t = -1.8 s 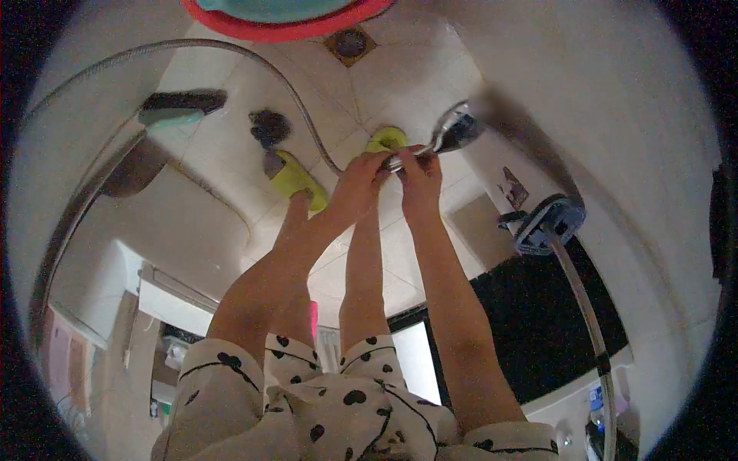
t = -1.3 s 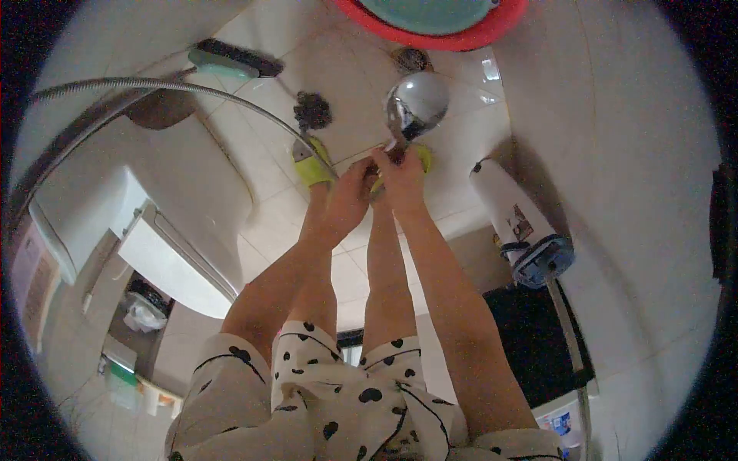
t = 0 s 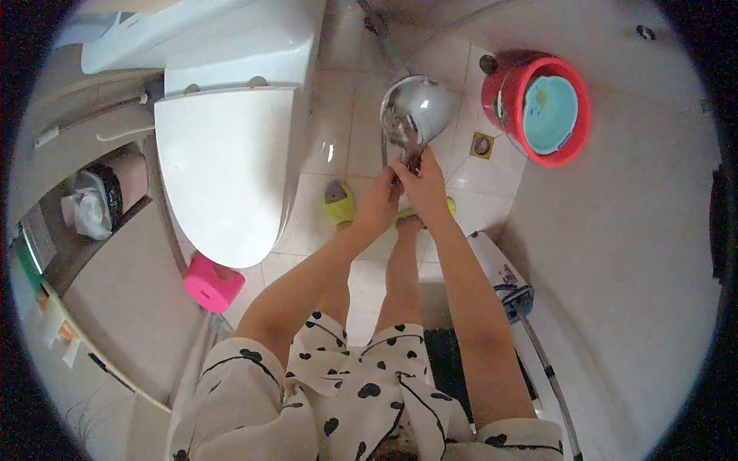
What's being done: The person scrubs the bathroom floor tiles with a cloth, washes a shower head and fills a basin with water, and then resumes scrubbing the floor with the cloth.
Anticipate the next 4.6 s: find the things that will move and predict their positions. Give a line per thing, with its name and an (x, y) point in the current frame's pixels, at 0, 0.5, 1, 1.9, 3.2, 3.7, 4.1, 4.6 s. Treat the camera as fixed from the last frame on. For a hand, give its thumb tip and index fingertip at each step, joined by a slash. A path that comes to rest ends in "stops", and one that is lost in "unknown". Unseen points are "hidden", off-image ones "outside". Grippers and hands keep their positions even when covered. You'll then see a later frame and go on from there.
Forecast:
chrome shower head: (414, 114) (398, 98) (369, 62) outside (326, 34) (276, 94) (308, 111) (398, 157)
green long-handled floor brush: (376, 25) (376, 25) (376, 25) outside (453, 151) (400, 238) (420, 274) (427, 293)
left hand: (398, 185)/(399, 169) (385, 175)/(373, 154) (359, 155)/(341, 163) (331, 48)/(311, 45) (349, 142)/(339, 129) (302, 192)/(294, 172) (326, 205)/(315, 190) (369, 221)/(358, 210)
right hand: (398, 161)/(411, 151) (374, 132)/(384, 125) (404, 23)/(369, 13) outside (417, 93)/(415, 86) (403, 287)/(409, 241) (417, 372)/(435, 349) (431, 388)/(442, 371)

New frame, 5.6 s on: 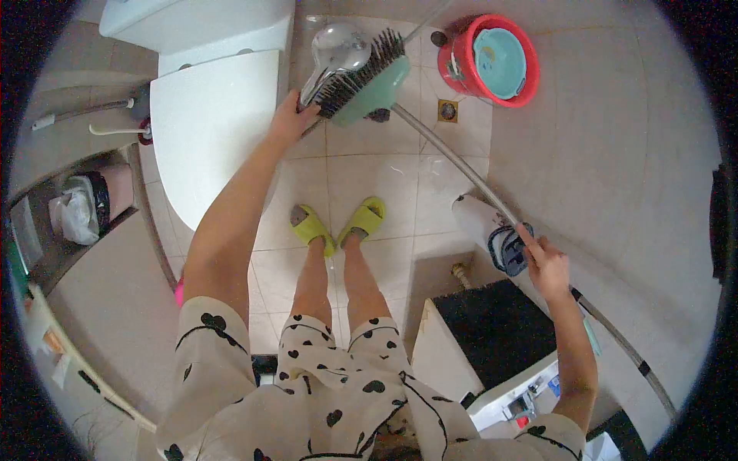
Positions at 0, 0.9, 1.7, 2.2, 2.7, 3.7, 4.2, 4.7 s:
chrome shower head: (338, 55) (347, 69) (297, 45) (332, 26) (406, 37) (424, 58) (393, 14) outside
green long-handled floor brush: (455, 159) (421, 174) (354, 127) (389, 100) (422, 112) (434, 154) (492, 97) outside
left hand: (316, 108)/(302, 97) (328, 122)/(318, 121) (304, 93)/(298, 99) (336, 71)/(328, 77) (397, 75)/(387, 76) (413, 98)/(402, 97) (394, 62)/(383, 64) (364, 47)/(354, 49)
right hand: (533, 255)/(522, 226) (459, 243)/(457, 219) (360, 152)/(359, 133) (399, 133)/(400, 116) (435, 148)/(437, 132) (438, 188)/(442, 170) (493, 84)/(490, 84) unknown

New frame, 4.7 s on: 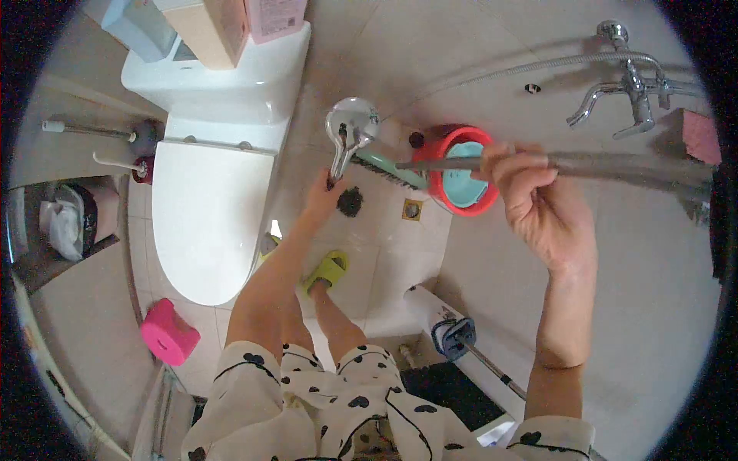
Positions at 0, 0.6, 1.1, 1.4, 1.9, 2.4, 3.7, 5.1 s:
chrome shower head: (351, 129) (328, 116) (330, 120) (327, 119) (322, 118) (349, 165) (158, 254) (94, 187)
green long-handled floor brush: (484, 165) (389, 35) (369, 20) (373, 35) (344, 74) (322, 109) hidden hidden
left hand: (345, 181)/(337, 177) (326, 166)/(318, 162) (326, 168)/(317, 165) (324, 168)/(316, 166) (321, 171)/(313, 168) (333, 211)/(324, 196) (140, 254)/(147, 237) (93, 167)/(103, 160)
right hand: (526, 144)/(509, 143) (400, 3)/(388, 6) outside (356, 33)/(348, 38) (353, 10)/(337, 19) (342, 135)/(323, 135) (155, 268)/(166, 254) (89, 202)/(105, 182)

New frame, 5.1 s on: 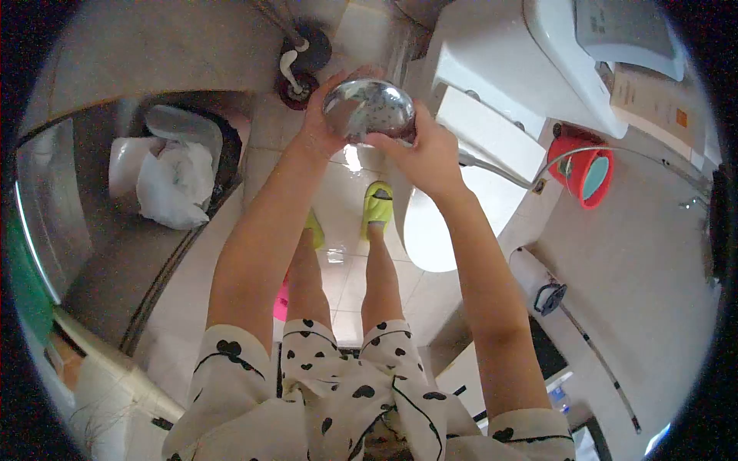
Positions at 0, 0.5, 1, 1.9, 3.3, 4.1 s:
chrome shower head: (371, 114) (350, 174) (347, 207) (300, 279) (298, 309) (353, 259)
left hand: (340, 74)/(370, 71) (340, 104)/(362, 105) (319, 157)/(344, 155) (272, 226)/(294, 217) (261, 280)/(278, 270) (314, 197)/(351, 193)
right hand: (368, 141)/(401, 113) (351, 197)/(375, 169) (349, 221)/(373, 205) (305, 289)/(325, 262) (299, 312)/(319, 298) (357, 274)/(388, 245)

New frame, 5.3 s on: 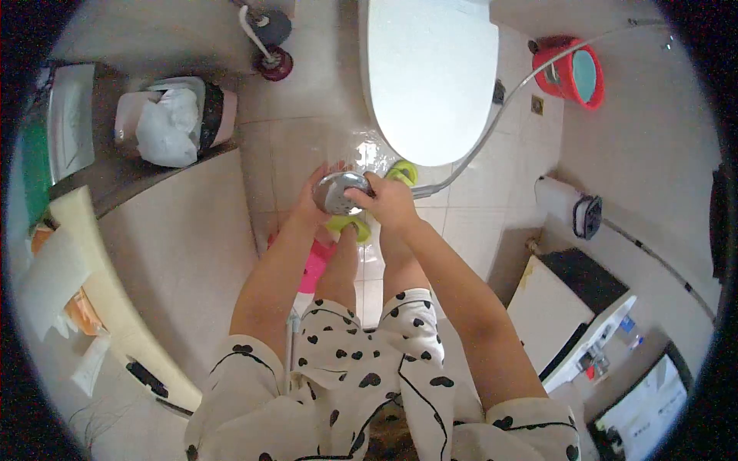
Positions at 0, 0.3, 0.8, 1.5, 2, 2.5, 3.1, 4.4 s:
chrome shower head: (346, 194) (380, 222) (471, 243) (520, 220) (532, 185) (519, 227) (495, 269) (525, 268)
left hand: (322, 163)/(344, 163) (358, 195)/(375, 196) (449, 216)/(459, 220) (504, 190)/(513, 193) (512, 163)/(522, 167) (501, 226)/(505, 212) (490, 244)/(488, 250) (512, 238)/(511, 245)
right hand: (347, 193)/(368, 189) (383, 221)/(398, 217) (474, 247)/(479, 242) (524, 226)/(525, 215) (537, 190)/(535, 190) (524, 230)/(524, 233) (496, 270)/(501, 268) (526, 268)/(529, 267)

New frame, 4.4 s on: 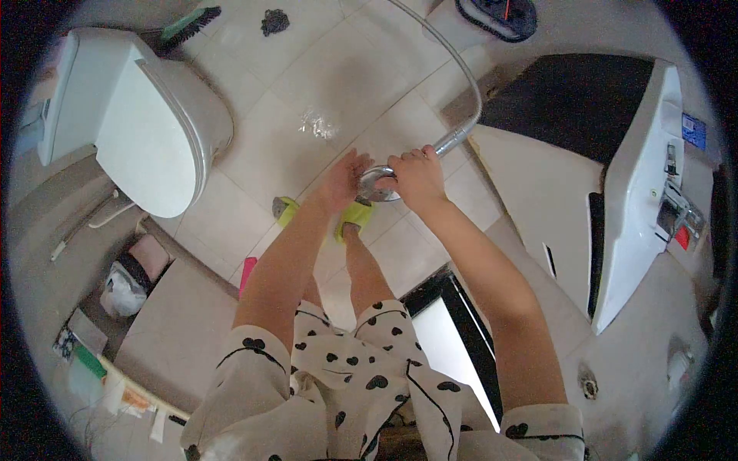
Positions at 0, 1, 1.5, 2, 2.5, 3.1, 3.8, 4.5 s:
chrome shower head: (383, 182) (362, 100) (396, 48) (411, 43) (347, 25) outside outside outside
left hand: (352, 152)/(370, 156) (355, 82)/(371, 85) (385, 50)/(395, 50) (396, 44)/(407, 48) (331, 29)/(347, 27) (339, 12)/(351, 12) outside outside
right hand: (380, 183)/(397, 171) (361, 97)/(385, 94) (395, 47)/(417, 44) (415, 45)/(428, 38) (347, 22)/(368, 20) outside outside outside

